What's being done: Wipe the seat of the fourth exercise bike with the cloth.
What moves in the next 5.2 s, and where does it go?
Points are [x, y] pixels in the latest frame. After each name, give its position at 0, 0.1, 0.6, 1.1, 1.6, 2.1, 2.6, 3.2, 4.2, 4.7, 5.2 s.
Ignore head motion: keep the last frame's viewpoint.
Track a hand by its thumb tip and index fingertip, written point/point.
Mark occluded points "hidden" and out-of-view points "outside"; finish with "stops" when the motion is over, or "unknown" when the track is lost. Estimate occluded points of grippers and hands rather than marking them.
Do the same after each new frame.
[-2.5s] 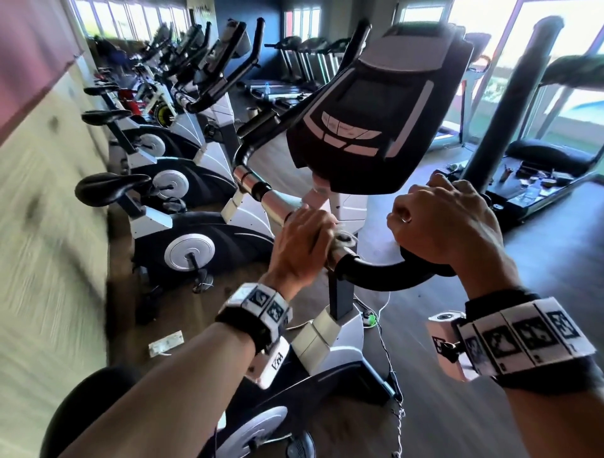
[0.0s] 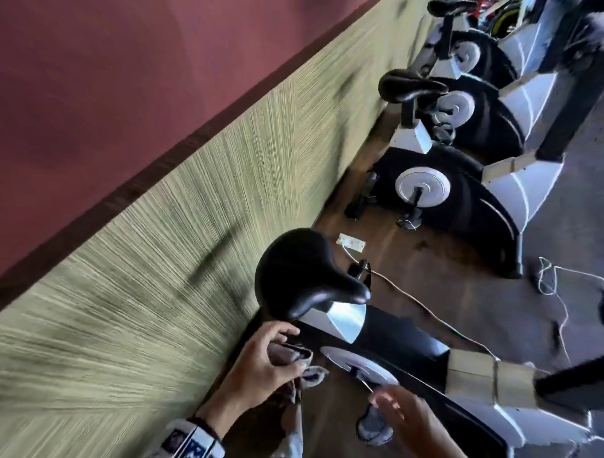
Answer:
small grey cloth: [293, 359] [306, 334] [303, 261] [309, 252] [321, 258] [318, 246] [321, 257] [335, 273] [345, 287] [316, 280] [316, 279]
left hand: [309, 363]/[304, 331] [320, 350]/[312, 310] [303, 261]/[300, 258] [285, 231]/[285, 234] [289, 236]/[286, 233] [289, 239]/[285, 234] [289, 238]/[285, 233] [289, 239]/[285, 233] [291, 238]/[286, 233] [325, 296]/[329, 266] [327, 295]/[327, 270]
right hand: [350, 377]/[341, 372] [336, 342]/[326, 340] [310, 264]/[314, 249] [293, 250]/[311, 238] [315, 245]/[335, 250] [314, 242]/[332, 243] [321, 257]/[332, 265] [332, 265]/[339, 275] [340, 286]/[353, 276] [347, 279]/[354, 265] [348, 261]/[351, 252]

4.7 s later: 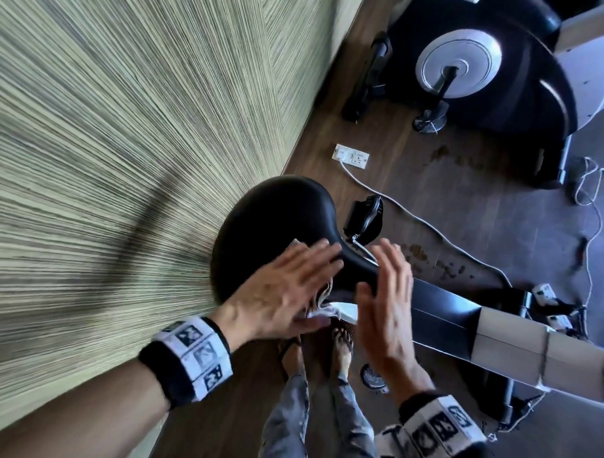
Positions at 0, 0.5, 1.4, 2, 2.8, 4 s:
small grey cloth: [311, 280] [310, 270] [259, 285] [239, 263] [239, 260] [249, 236]
left hand: [328, 309]/[332, 254] [330, 294]/[328, 257] [249, 266]/[222, 243] [233, 249]/[199, 243] [232, 247]/[219, 251] [266, 236]/[236, 209]
right hand: [366, 282]/[375, 250] [367, 248]/[369, 225] [328, 270]/[345, 238] [289, 232]/[295, 196] [282, 243]/[294, 199] [282, 241]/[294, 198]

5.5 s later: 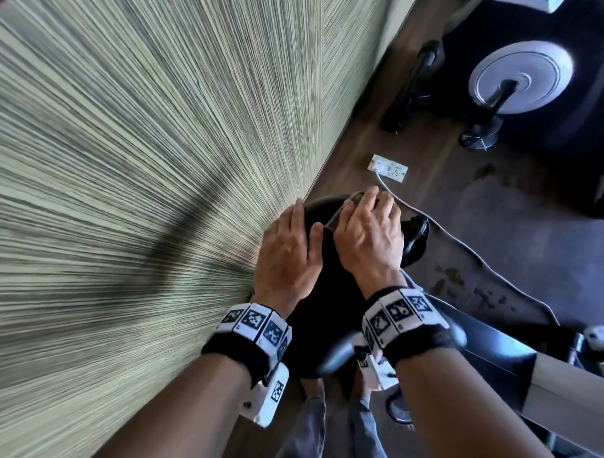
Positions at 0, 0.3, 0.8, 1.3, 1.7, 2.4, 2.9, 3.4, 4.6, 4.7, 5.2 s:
small grey cloth: [347, 212] [389, 282] [408, 296] [432, 317] [401, 311] [425, 317] [381, 269] [375, 248] [321, 214] [301, 226] [282, 247]
left hand: [316, 225]/[299, 202] [313, 226]/[297, 206] [315, 226]/[297, 208] [313, 225]/[297, 206] [313, 225]/[298, 205] [313, 224]/[297, 206] [315, 227]/[299, 207] [411, 302]/[407, 283] [319, 217]/[319, 195] [311, 231]/[305, 204] [295, 240]/[283, 235]
right hand: [352, 202]/[374, 196] [396, 273]/[399, 289] [413, 282]/[416, 304] [444, 311]/[446, 326] [401, 311]/[417, 287] [425, 322]/[440, 301] [367, 258]/[394, 250] [495, 254]/[450, 252] [397, 251]/[397, 269] [398, 251]/[398, 270] [394, 248]/[396, 264]

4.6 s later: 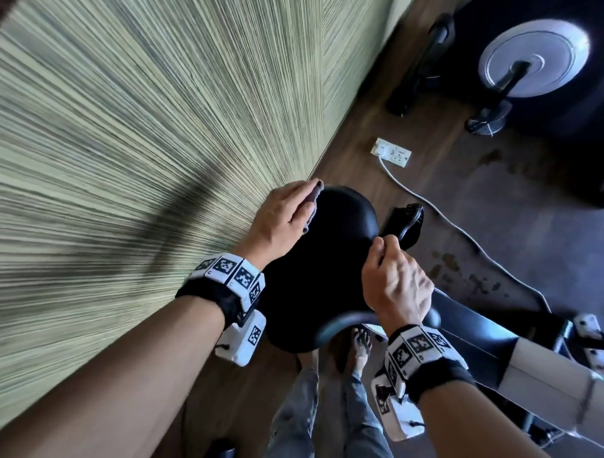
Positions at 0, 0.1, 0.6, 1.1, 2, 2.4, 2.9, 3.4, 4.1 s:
small grey cloth: [311, 203] [291, 214] [273, 233] [263, 269] [268, 301] [261, 270] [281, 231] [386, 279] [361, 222]
left hand: [308, 206]/[310, 184] [299, 219]/[296, 193] [285, 227]/[274, 222] [253, 255]/[254, 262] [266, 299]/[249, 291] [243, 261]/[255, 266] [312, 239]/[285, 209] [424, 329]/[427, 304] [394, 265]/[377, 263]
right hand: [380, 240]/[380, 256] [381, 240]/[381, 257] [377, 237]/[380, 251] [374, 236]/[380, 245] [345, 269]/[349, 231] [340, 268]/[349, 231] [363, 255]/[361, 226] [478, 260]/[464, 243] [416, 264]/[415, 242]

